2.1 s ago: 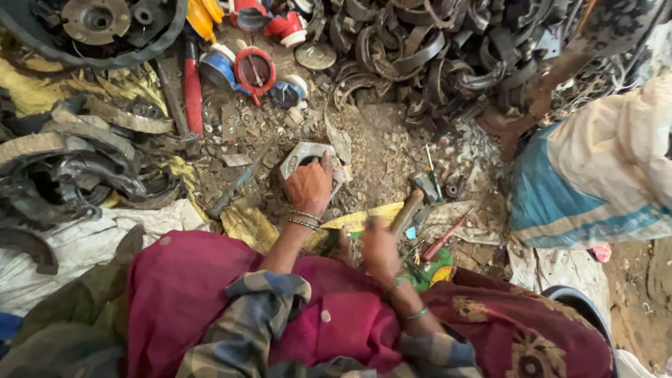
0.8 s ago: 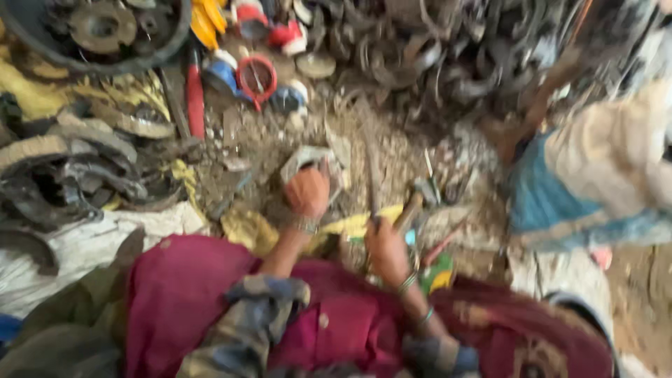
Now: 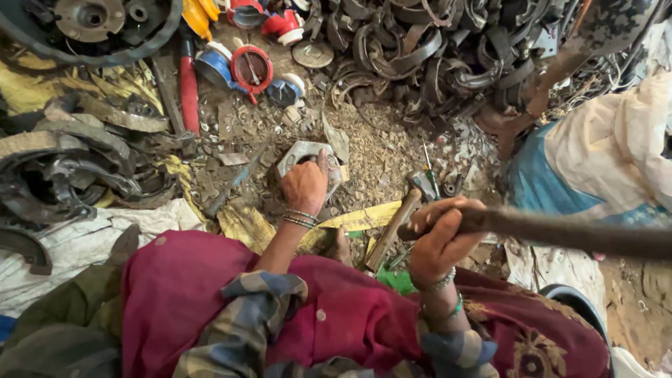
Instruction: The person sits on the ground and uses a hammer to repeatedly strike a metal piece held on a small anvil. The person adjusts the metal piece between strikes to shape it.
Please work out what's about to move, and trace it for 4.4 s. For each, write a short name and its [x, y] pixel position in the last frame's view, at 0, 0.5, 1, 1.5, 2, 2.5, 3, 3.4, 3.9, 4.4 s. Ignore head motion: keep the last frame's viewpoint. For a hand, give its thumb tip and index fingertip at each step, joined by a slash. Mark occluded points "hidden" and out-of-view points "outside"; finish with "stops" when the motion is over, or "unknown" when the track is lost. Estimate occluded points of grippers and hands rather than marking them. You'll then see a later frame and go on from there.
curved machete-like metal blade: [546, 228] [496, 140] [363, 172] [349, 199] [348, 198] [347, 204] [351, 210] [351, 212] [356, 200] [372, 206]
small metal piece with tan lining: [331, 171] [330, 175] [326, 177] [318, 164] [323, 185] [325, 192] [313, 202] stops
left hand: [324, 154]/[314, 181] [319, 151]/[309, 176] [316, 158]/[306, 183] [308, 162]/[304, 184] [322, 186]/[319, 179] [327, 201]/[324, 183] [314, 207]/[314, 184] [307, 216]/[308, 190] [310, 224]/[308, 196] [308, 227]/[303, 198]
right hand: [440, 216]/[439, 211] [412, 205]/[420, 200] [360, 228]/[370, 224] [344, 234]/[348, 236] [338, 233]/[348, 227] [339, 241]/[347, 236] [343, 246]/[349, 242] [342, 246]/[348, 244] [358, 234]/[359, 229] [362, 240]/[363, 233]

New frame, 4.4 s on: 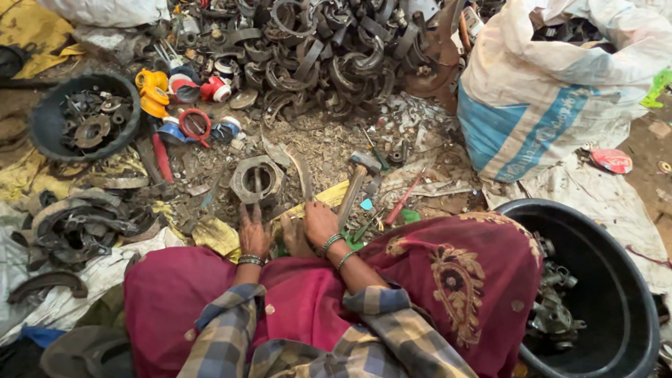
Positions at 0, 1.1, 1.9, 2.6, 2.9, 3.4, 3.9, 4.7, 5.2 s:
curved machete-like metal blade: [306, 184] [304, 186] [307, 186] [303, 185] [308, 184] [324, 124] [318, 123] [313, 169] [354, 145]
small metal piece with tan lining: [267, 204] [265, 206] [271, 172] [262, 175] [270, 177] [274, 173] [271, 173] [275, 173] [277, 174]
left hand: [273, 222]/[254, 198] [265, 212]/[251, 200] [264, 184]/[279, 174] [263, 190]/[249, 172] [271, 187]/[262, 170] [269, 185]/[265, 174] [263, 183]/[265, 172] [264, 182]/[266, 179] [268, 180]/[270, 180]
right hand: [307, 215]/[309, 210] [307, 214]/[312, 206] [313, 216]/[320, 210] [309, 212]/[319, 207] [309, 197]/[310, 205] [309, 183]/[316, 179] [317, 187]/[323, 183] [311, 197]/[320, 196] [314, 180]/[321, 178]

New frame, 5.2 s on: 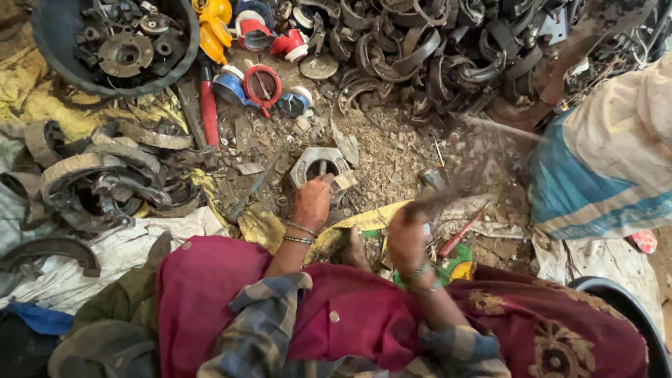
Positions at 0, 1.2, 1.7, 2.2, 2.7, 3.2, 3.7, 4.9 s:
curved machete-like metal blade: [457, 189] [353, 181] [391, 174] [520, 204] [555, 197] [519, 162] [497, 138] [354, 183]
left hand: [329, 187]/[328, 186] [323, 186]/[321, 189] [326, 190]/[327, 188] [328, 187]/[329, 187] [327, 187]/[328, 186] [326, 189]/[328, 186] [326, 191]/[327, 185] [329, 166]/[326, 193]
right hand: [395, 211]/[400, 209] [366, 225]/[376, 225] [385, 212]/[389, 211] [416, 199]/[414, 201] [429, 205]/[426, 202] [423, 201]/[420, 199] [432, 201]/[431, 195] [366, 229]/[376, 227]

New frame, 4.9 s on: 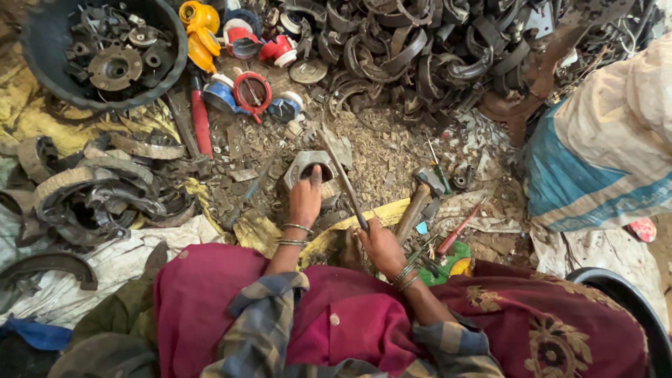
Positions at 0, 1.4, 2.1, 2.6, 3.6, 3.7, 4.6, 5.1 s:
curved machete-like metal blade: [344, 184] [483, 188] [355, 177] [371, 168] [371, 177] [417, 148] [371, 189] [361, 191]
right hand: [358, 229]/[369, 226] [406, 210]/[402, 194] [365, 227]/[372, 225] [368, 223]/[376, 216] [372, 229]/[381, 224] [395, 229]/[399, 225] [372, 228]/[378, 229] [366, 238]/[374, 238]

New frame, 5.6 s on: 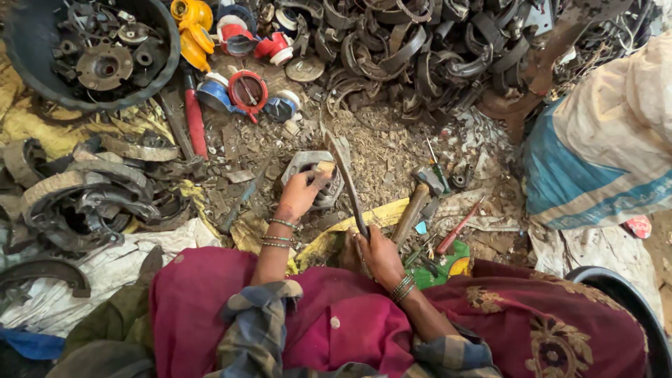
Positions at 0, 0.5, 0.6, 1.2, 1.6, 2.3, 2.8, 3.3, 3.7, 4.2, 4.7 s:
curved machete-like metal blade: [348, 184] [357, 181] [356, 180] [355, 174] [368, 192] [371, 168] [360, 173] [355, 183] [384, 169] [444, 195] [408, 165]
small metal piece with tan lining: [320, 172] [332, 184] [333, 184] [331, 184] [330, 187] [333, 192] [332, 193] [332, 197] [330, 191] [335, 195] [323, 182]
left hand: [329, 176]/[328, 179] [333, 183]/[332, 189] [334, 186]/[331, 191] [330, 187]/[326, 184] [330, 190]/[328, 188] [334, 195]/[327, 191] [331, 192]/[327, 190] [330, 195]/[323, 191] [331, 195]/[328, 194] [333, 197]/[331, 196] [316, 184]/[317, 183]
right hand: [359, 236]/[368, 234] [361, 231]/[370, 226] [359, 232]/[368, 230] [367, 238]/[376, 233] [371, 237]/[377, 235] [373, 227]/[379, 226] [365, 226]/[374, 222] [363, 229]/[372, 226] [377, 229]/[382, 229] [383, 230]/[391, 222] [389, 218]/[394, 215]

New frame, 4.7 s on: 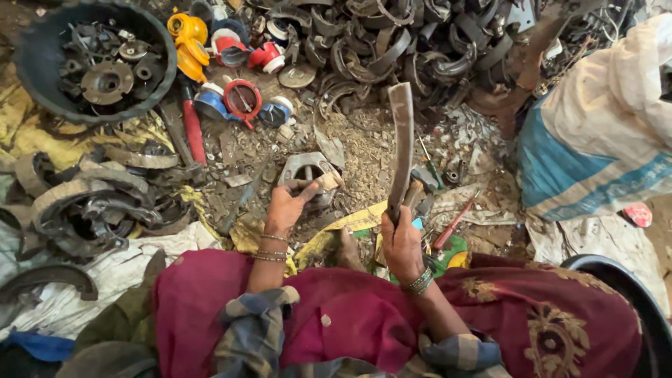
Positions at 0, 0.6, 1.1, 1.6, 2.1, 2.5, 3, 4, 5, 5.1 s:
curved machete-like metal blade: [402, 163] [490, 178] [443, 164] [416, 158] [413, 151] [369, 177] [367, 173] [353, 182] [342, 185] [354, 174]
small metal piece with tan lining: [321, 184] [326, 190] [324, 189] [328, 187] [327, 187] [327, 192] [331, 194] [324, 190] [319, 188] [326, 186]
right hand: [386, 216]/[391, 212] [409, 232]/[409, 225] [400, 224]/[400, 220] [393, 219]/[398, 216] [395, 222]/[399, 222] [370, 224]/[379, 223] [368, 224]/[376, 222] [361, 229]/[370, 226] [365, 234]/[372, 231] [364, 225]/[373, 223]

